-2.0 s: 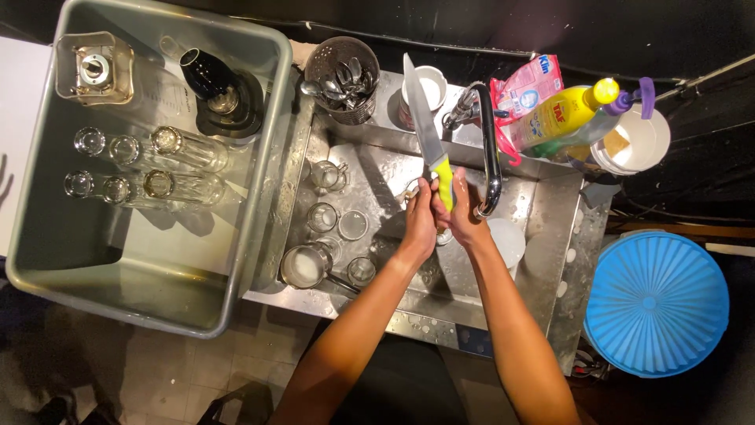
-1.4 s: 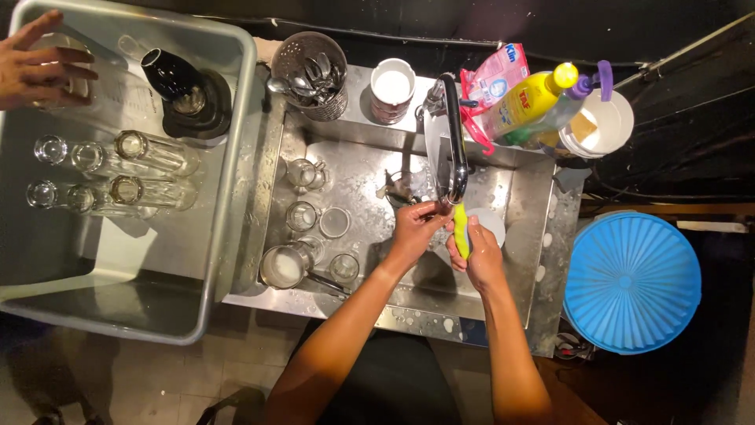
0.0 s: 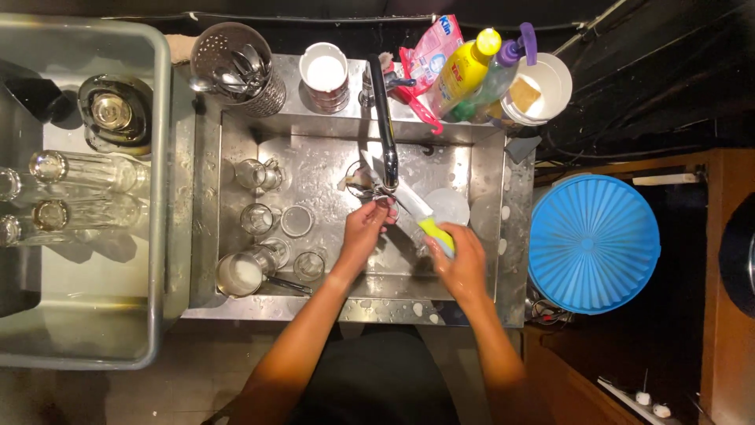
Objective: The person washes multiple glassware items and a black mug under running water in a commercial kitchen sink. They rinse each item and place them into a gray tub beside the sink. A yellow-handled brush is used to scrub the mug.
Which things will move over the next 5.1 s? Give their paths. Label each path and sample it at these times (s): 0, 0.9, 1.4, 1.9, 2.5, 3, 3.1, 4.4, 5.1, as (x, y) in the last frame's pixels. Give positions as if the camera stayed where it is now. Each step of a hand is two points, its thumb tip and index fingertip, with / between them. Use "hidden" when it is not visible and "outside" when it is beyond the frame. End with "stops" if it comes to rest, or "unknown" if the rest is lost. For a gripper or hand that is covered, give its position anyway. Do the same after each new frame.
knife with yellow-green handle: (413, 205) (431, 234) (429, 240) (419, 229) (384, 181) (379, 187) (378, 187) (310, 140) (254, 83)
left hand: (382, 208)/(391, 205) (390, 175)/(397, 181) (385, 194)/(391, 193) (371, 176)/(380, 180) (390, 197)/(390, 196) (403, 200)/(397, 205) (401, 200)/(395, 204) (317, 188)/(324, 181) (256, 199)/(257, 187)
right hand: (428, 240)/(442, 227) (452, 272)/(465, 257) (446, 274)/(459, 261) (434, 262)/(447, 249) (404, 224)/(418, 210) (396, 234)/(411, 218) (393, 234)/(407, 219) (332, 176)/(328, 183) (276, 84)/(263, 100)

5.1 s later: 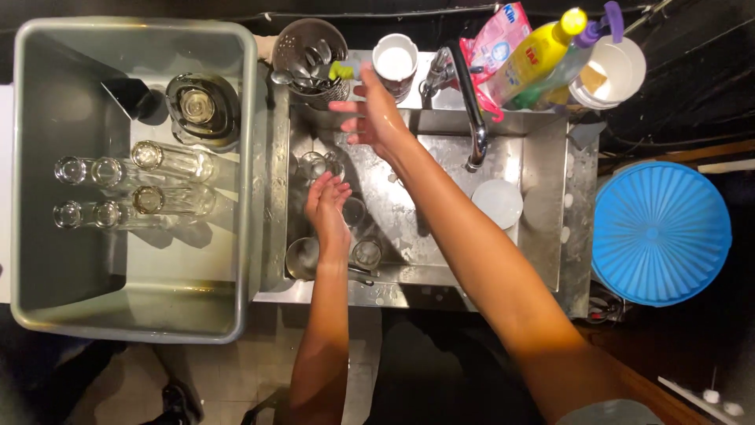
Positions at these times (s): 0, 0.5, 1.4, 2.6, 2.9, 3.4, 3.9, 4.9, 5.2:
tall faceted drinking glass: (366, 253) (366, 253) (437, 182) (454, 203) (450, 175) (453, 171) (448, 207) (453, 206) (444, 196)
left hand: (330, 184)/(329, 173) (324, 196)/(323, 186) (421, 212)/(421, 151) (442, 175)/(466, 184) (434, 153)/(443, 155) (427, 148)/(437, 154) (446, 208)/(449, 188) (439, 180)/(462, 183) (432, 193)/(460, 188)
right hand: (365, 69)/(344, 88) (429, 174)/(425, 184) (450, 189)/(445, 183) (463, 145)/(467, 151) (461, 173)/(461, 149) (451, 170)/(463, 145) (427, 167)/(439, 171) (442, 152)/(454, 168) (441, 155)/(452, 173)

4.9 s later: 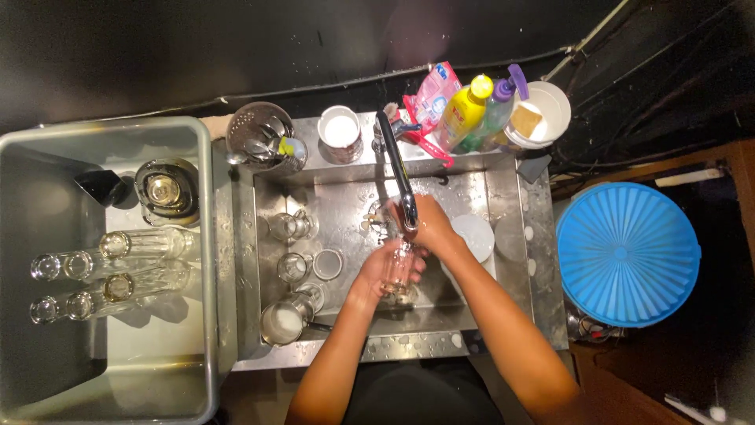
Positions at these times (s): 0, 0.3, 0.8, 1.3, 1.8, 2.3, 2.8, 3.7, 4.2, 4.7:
tall faceted drinking glass: (399, 262) (388, 256) (395, 247) (393, 228) (403, 223) (394, 226) (396, 224) (408, 214) (388, 216) (390, 250)
left hand: (389, 235)/(414, 233) (382, 249)/(410, 240) (375, 235)/(406, 239) (391, 232)/(386, 204) (397, 241)/(397, 206) (392, 232)/(382, 205) (391, 243)/(391, 212) (401, 191)/(415, 192) (373, 196)/(392, 198) (402, 251)/(398, 230)
right hand: (390, 207)/(405, 219) (388, 211)/(403, 224) (394, 204)/(402, 213) (393, 239)/(383, 240) (401, 230)/(393, 231) (408, 230)/(389, 231) (407, 232)/(388, 230) (407, 210)/(413, 194) (392, 208)/(395, 183) (383, 205)/(393, 217)

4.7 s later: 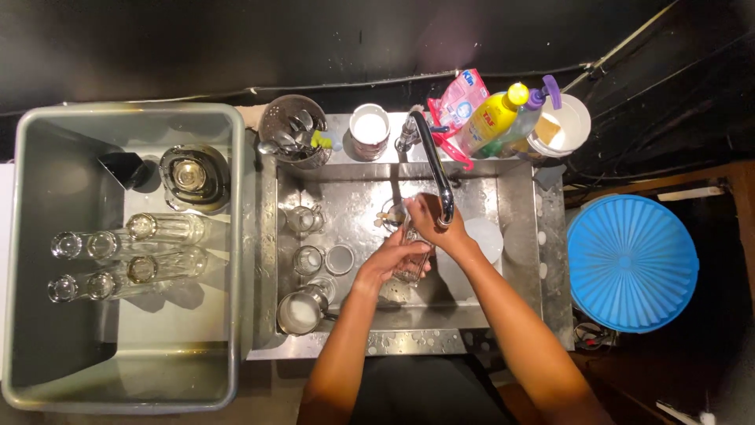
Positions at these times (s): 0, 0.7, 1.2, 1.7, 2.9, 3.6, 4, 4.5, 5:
tall faceted drinking glass: (413, 248) (422, 249) (415, 234) (426, 230) (427, 261) (422, 258) (423, 235) (427, 235) (428, 225)
left hand: (425, 250)/(419, 230) (430, 254)/(435, 240) (410, 260)/(407, 222) (422, 245)/(417, 207) (418, 248)/(442, 244) (445, 256)/(431, 244) (428, 261)/(410, 228) (432, 258)/(416, 223) (419, 202)/(435, 203)
right hand: (410, 203)/(419, 216) (410, 203)/(424, 218) (419, 228)/(408, 235) (432, 241)/(422, 239) (422, 204)/(434, 215) (424, 217)/(436, 228) (427, 221)/(421, 227) (439, 236)/(423, 238) (446, 235)/(452, 211)

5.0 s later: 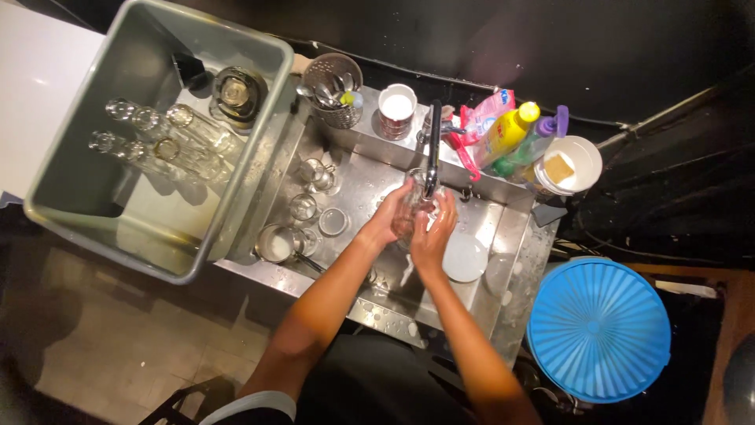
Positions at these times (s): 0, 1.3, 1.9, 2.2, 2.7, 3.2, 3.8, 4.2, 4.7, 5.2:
tall faceted drinking glass: (412, 205) (427, 220) (420, 219) (423, 220) (416, 214) (439, 213) (420, 225) (375, 230) (189, 136) (221, 131)
left hand: (413, 184)/(429, 192) (438, 219)/(409, 200) (383, 210)/(376, 198) (364, 207)/(366, 202) (370, 205)/(377, 208) (398, 179)/(401, 201) (373, 219)/(380, 217) (334, 206)/(343, 221) (204, 193)/(206, 182) (189, 190)/(185, 176)
right hand: (421, 216)/(436, 197) (455, 228)/(438, 226) (447, 218)/(434, 223) (447, 213)/(434, 219) (453, 205)/(448, 207) (470, 219)/(455, 225) (453, 221)/(448, 226) (380, 231)/(394, 216) (173, 137)/(180, 114) (203, 137)/(210, 115)

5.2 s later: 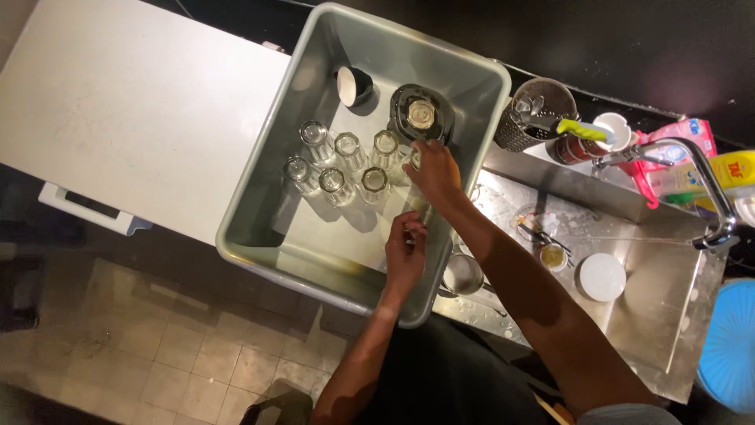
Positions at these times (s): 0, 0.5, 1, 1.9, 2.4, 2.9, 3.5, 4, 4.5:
small glass mug with handle: (464, 193) (464, 193) (464, 193) (464, 193) (454, 193) (470, 197) (615, 239) (618, 253) (616, 252)
left hand: (422, 231)/(417, 215) (448, 229)/(445, 213) (488, 236)/(486, 217) (494, 256)/(487, 240) (504, 245)/(500, 226) (504, 240)/(502, 220) (615, 263)/(629, 223) (623, 266)/(638, 235) (623, 264)/(638, 232)
right hand: (406, 168)/(414, 144) (495, 200)/(500, 189) (636, 238)/(630, 237) (495, 214)/(492, 208) (459, 190)/(460, 204) (485, 200)/(482, 205) (638, 252)/(622, 250) (620, 254)/(610, 244) (607, 263)/(604, 259)

